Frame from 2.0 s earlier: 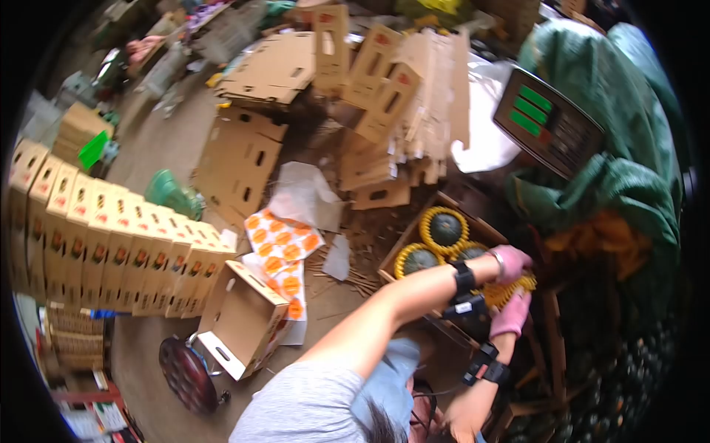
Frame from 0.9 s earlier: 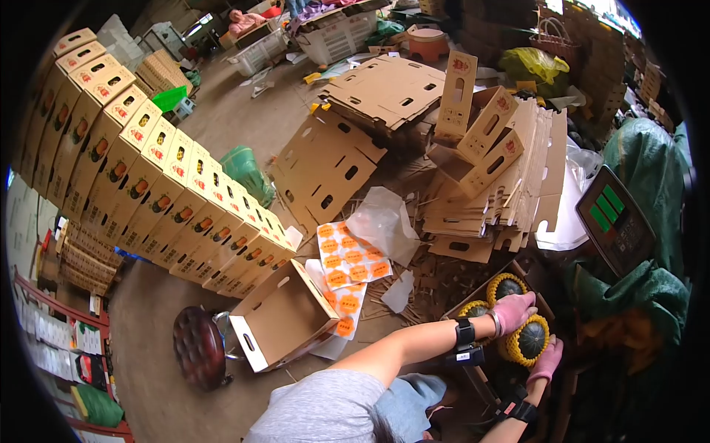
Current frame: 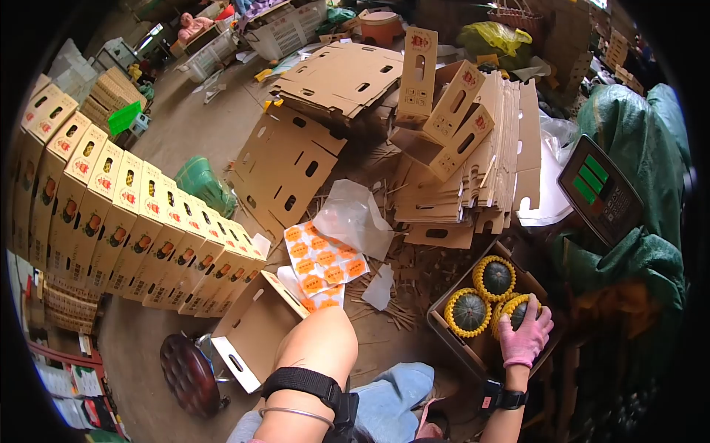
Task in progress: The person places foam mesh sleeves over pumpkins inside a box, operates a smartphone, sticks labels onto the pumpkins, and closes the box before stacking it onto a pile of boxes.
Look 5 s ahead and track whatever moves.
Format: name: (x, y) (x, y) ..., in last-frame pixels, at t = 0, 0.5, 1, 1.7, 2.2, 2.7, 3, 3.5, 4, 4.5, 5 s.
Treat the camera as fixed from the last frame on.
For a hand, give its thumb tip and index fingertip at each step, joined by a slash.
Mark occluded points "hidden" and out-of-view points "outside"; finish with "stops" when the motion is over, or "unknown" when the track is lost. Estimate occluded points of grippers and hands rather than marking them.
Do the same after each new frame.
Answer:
small dark green pumpkin: (522, 318) (520, 317) (523, 315) (516, 314) (562, 339) (552, 332) (537, 330) (543, 329) stops
yellow foam mesh sleeve: (511, 319) (508, 316) (515, 311) (514, 309) (560, 331) (551, 326) (536, 326) (544, 330) stops
ribbed green pumpkin in yellow mesh: (530, 360) (530, 360) (530, 360) (530, 360) (530, 360) (508, 320) (511, 320) (516, 316) stops
dark green pumpkin: hidden hidden hidden hidden (524, 363) (524, 363) (524, 363) (513, 370) (509, 312) (492, 313) (492, 313)
yellow foam mesh sleeve: hidden hidden hidden hidden hidden hidden hidden (597, 302) (546, 354) (521, 350) (521, 338)

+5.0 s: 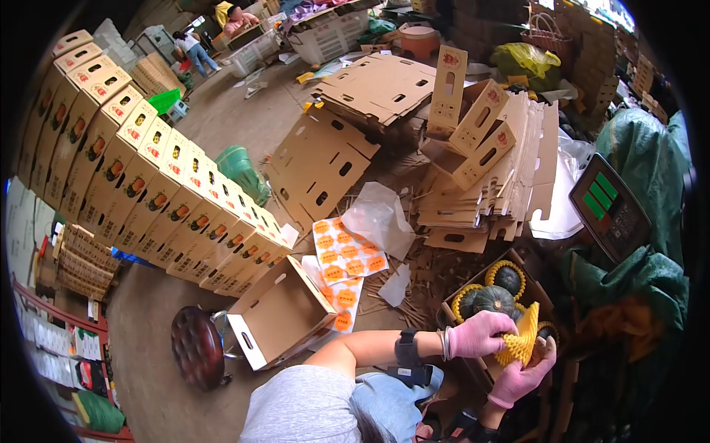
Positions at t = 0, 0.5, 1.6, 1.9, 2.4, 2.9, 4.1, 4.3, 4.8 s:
dark green pumpkin: (494, 305) (494, 305) (494, 305) (494, 305) (527, 326) (532, 324) (529, 377) (520, 369) (522, 366)
yellow foam mesh sleeve: (520, 338) (508, 349) (501, 307) (527, 323) (528, 327) (534, 323) (532, 375) (522, 366) (525, 363)
left hand: (504, 349)/(515, 338) (507, 349)/(512, 340) (489, 290)/(489, 286) (513, 310)/(514, 307) (524, 296)/(518, 300) (518, 328)/(533, 306) (477, 380)/(486, 366) (478, 379)/(489, 363) (473, 375)/(486, 359)
right hand: (520, 358)/(541, 336) (513, 352)/(520, 335) (512, 311)/(515, 309) (532, 333)/(537, 331) (544, 323)/(540, 328) (535, 338)/(544, 324) (503, 397)/(530, 353) (502, 392)/(518, 349) (505, 385)/(525, 347)

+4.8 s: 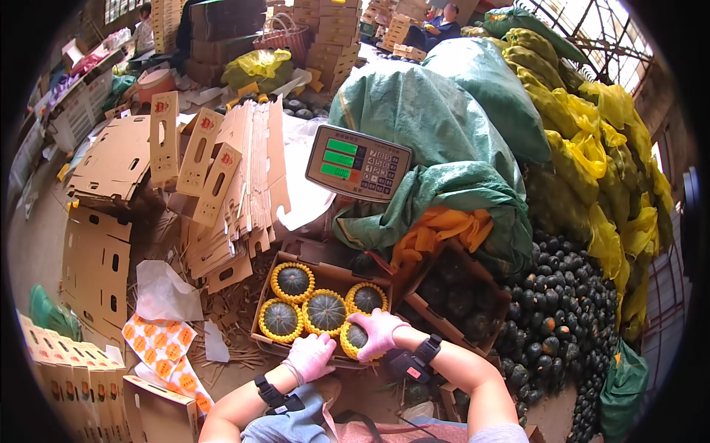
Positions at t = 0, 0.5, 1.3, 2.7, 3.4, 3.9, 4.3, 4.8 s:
yellow foam mesh sleeve: hidden hidden hidden (368, 341) (348, 322) (333, 341) (319, 324) (327, 343)
left hand: (332, 368)/(329, 349) (327, 374)/(332, 356) (337, 360)/(330, 349) (362, 340)/(356, 341) (331, 334)/(332, 324) (321, 331)/(335, 329) (305, 327)/(304, 303) (326, 351)/(319, 337)
right hand: (362, 358)/(352, 318) (346, 355)/(352, 312) (346, 346)/(359, 313) (368, 349)/(372, 341) (354, 334)/(364, 316) (338, 335)/(337, 318) (325, 341)/(327, 317) (411, 249)/(411, 242)

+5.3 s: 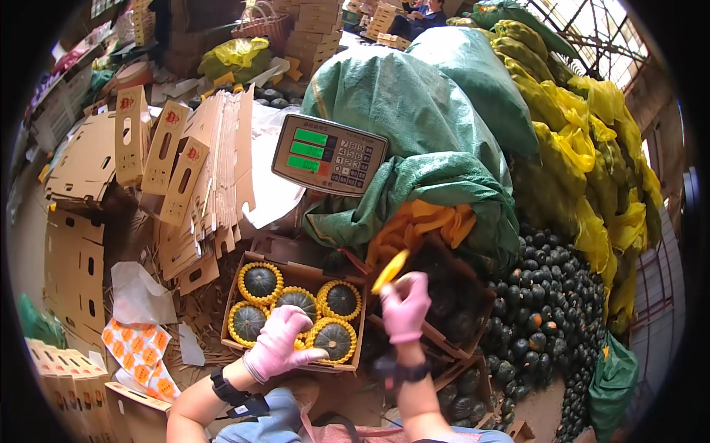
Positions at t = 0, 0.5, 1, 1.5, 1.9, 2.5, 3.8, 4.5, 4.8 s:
yellow foam mesh sleeve: (389, 271) (310, 324) (292, 334) (300, 276) stops
left hand: (319, 351)/(308, 326) (300, 340)/(300, 326) (281, 322)/(290, 318) (286, 324)/(279, 294) (314, 359)/(312, 328) (257, 438)/(262, 399) outside unknown
right hand: (382, 283)/(393, 282) (319, 335)/(330, 307) (300, 315)/(298, 306) (311, 285)/(304, 270) (312, 285)/(304, 268) outside outside outside outside

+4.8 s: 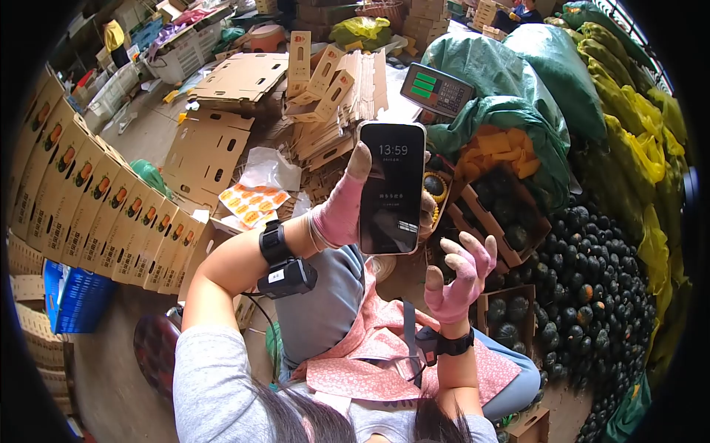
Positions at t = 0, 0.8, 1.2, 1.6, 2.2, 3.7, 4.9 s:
black smartphone: (392, 188) (382, 183) (379, 187) (403, 229) (384, 375) hidden hidden
sheet of orange labels: (253, 204) (253, 204) (253, 204) (253, 204) (253, 204) (251, 195) (395, 185)
left hand: (352, 138)/(425, 165) (342, 134)/(415, 155) (335, 141)/(410, 161) (382, 251)/(424, 229) (369, 390)/(387, 365) (273, 199)/(267, 199) (387, 176)/(388, 174)
right hand: (429, 269)/(449, 261) (391, 270)/(411, 250) (391, 276)/(411, 257) (391, 377)/(388, 366) (398, 364)/(382, 351) (412, 253)/(410, 246) (412, 172)/(420, 145)

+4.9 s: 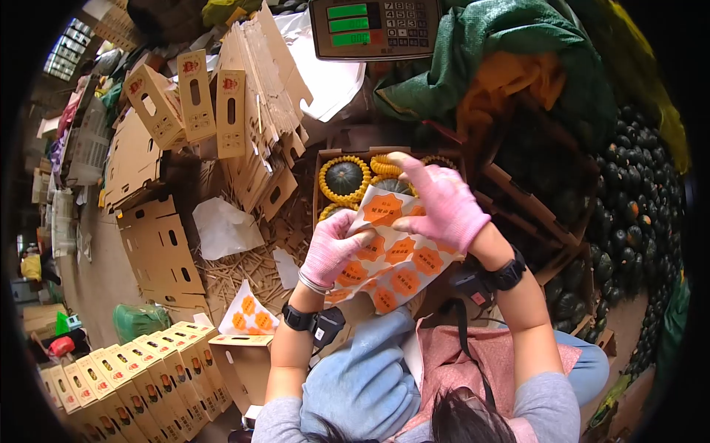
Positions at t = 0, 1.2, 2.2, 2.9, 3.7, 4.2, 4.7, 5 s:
sheet of orange labels: (390, 250) (346, 273) (359, 300) (342, 279) (358, 280) (358, 282) (346, 279) (368, 290)
orange label sticker: hidden hidden hidden (365, 280) (380, 283) (379, 283) (387, 258) (390, 201)
left hand: (371, 235)/(370, 224) (342, 270)/(349, 275) (347, 276)/(339, 279) (323, 259)/(323, 259) (359, 270)/(356, 253) (360, 272)/(357, 252) (338, 255)/(335, 243) (352, 267)/(351, 263)
right hand: (406, 210)/(400, 159) (357, 265)/(342, 256) (342, 223)/(330, 201) (375, 282)/(356, 266) (387, 277)/(371, 268) (390, 279)/(370, 271) (379, 281)/(371, 278) (397, 191)/(396, 173)

